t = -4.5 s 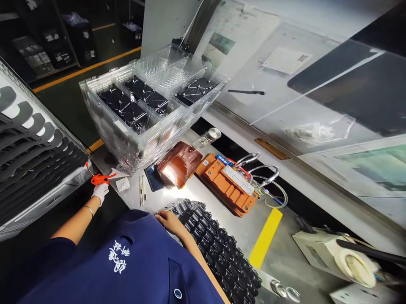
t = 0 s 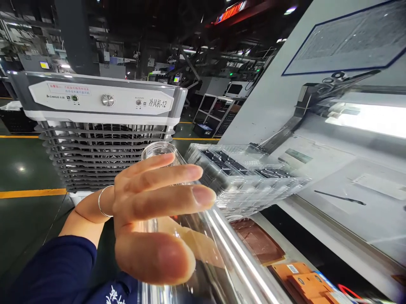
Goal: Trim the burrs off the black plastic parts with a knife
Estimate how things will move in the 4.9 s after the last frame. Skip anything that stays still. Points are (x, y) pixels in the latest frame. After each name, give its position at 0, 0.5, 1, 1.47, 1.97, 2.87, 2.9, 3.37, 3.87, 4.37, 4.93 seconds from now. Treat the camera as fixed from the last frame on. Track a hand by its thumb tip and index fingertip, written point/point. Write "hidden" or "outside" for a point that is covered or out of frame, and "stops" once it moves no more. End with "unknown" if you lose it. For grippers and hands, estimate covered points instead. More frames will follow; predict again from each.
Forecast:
clear glass bottle: (197, 241) (187, 242) (177, 215) (165, 251) outside (303, 229) (301, 227) (293, 230) stops
silver bottle lid: hidden hidden (213, 250) (202, 225) outside (325, 223) (321, 222) (309, 224) stops
black plastic part: (242, 300) (242, 300) (242, 300) (242, 300) (242, 300) (242, 300) (242, 300) (242, 300) (248, 291) stops
left hand: (224, 255)/(213, 244) (193, 230)/(196, 199) (168, 258)/(173, 199) (167, 254)/(179, 255) outside/(261, 300) (321, 239)/(302, 217) (318, 238)/(299, 217) (299, 238)/(287, 218) outside/(236, 296) (237, 255)/(242, 250) (226, 248)/(232, 241)

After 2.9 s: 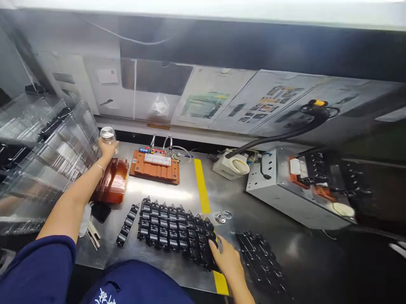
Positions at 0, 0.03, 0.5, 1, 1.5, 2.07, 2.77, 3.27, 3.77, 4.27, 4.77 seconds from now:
batch of black plastic parts: (176, 231) (177, 232) (175, 232) (163, 224) (160, 223) stops
amber film sheet: hidden hidden hidden hidden (111, 177) (110, 178) outside outside outside (173, 232) (124, 183)
left hand: (117, 142)/(104, 137) (117, 142)/(104, 137) (118, 147)/(106, 140) (129, 229)/(125, 227) (108, 204)/(109, 194) (102, 209)/(102, 196) (113, 226)/(110, 212) (171, 245)/(172, 228) (229, 297)/outside (152, 240)/(155, 228) (121, 205)/(121, 203)
right hand: (210, 240)/(214, 236) (211, 242)/(216, 239) (203, 232)/(204, 235) (188, 222)/(194, 226) (133, 199)/(135, 193) (113, 202)/(113, 199) outside outside outside (171, 289)/(170, 279) (123, 209)/(122, 205)

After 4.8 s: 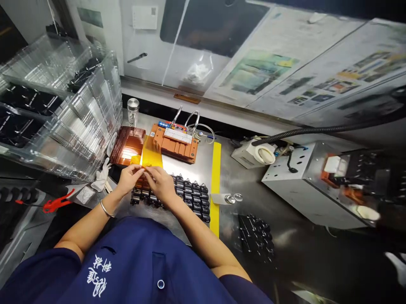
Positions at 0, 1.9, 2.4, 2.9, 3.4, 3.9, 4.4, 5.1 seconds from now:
black plastic part: hidden hidden hidden hidden hidden hidden (213, 193) (211, 176)
amber film sheet: (146, 152) (128, 146) stops
amber film strip: hidden (228, 166) (216, 153) (184, 142) (183, 136) stops
right hand: (147, 173)/(144, 170) (233, 177)/(227, 176) (223, 167)/(216, 167) (200, 144)/(199, 147) (193, 145)/(196, 146) (194, 145)/(195, 146) (201, 153)/(199, 156) (207, 184)/(210, 182)

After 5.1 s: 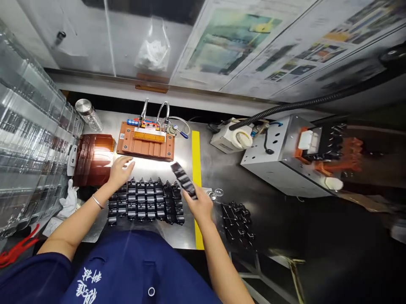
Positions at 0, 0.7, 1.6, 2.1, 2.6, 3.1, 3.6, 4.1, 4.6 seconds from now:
black plastic part: (184, 180) (151, 140) (151, 140) (149, 144) (141, 181) outside outside stops
left hand: (134, 164)/(134, 162) (140, 146)/(145, 143) (144, 145)/(145, 144) (136, 147)/(130, 142) (118, 205)/(128, 200) outside (41, 222)/(42, 218) (76, 185)/(80, 183) (85, 184)/(89, 183)
right hand: (181, 189)/(185, 184) (177, 141)/(180, 137) (187, 129)/(187, 129) (159, 155)/(163, 143) (131, 217)/(128, 206) (144, 216)/(141, 207) (93, 189)/(89, 181) (88, 191)/(90, 191) (95, 193)/(89, 191)

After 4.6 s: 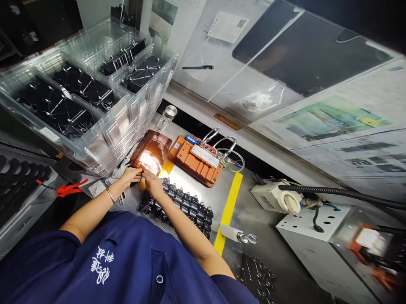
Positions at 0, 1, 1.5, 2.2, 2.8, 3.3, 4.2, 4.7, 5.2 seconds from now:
amber film strip: hidden hidden (156, 170) (232, 203) (238, 200) (228, 183) (208, 159) stops
blue-handled valve lever: (237, 165) (237, 165) (237, 165) (237, 165) (243, 166) (242, 172) stops
left hand: (142, 167)/(142, 168) (144, 169)/(145, 173) (155, 171)/(151, 171) (142, 156)/(139, 154) (256, 176)/(252, 170) (250, 179)/(236, 181) (196, 150)/(193, 152) stops
right hand: (145, 179)/(140, 175) (142, 172)/(142, 175) (153, 173)/(154, 171) (240, 210)/(235, 210) (250, 216)/(244, 216) (251, 192)/(250, 193) (218, 168)/(222, 172) (218, 167)/(221, 170) (229, 184)/(229, 185)

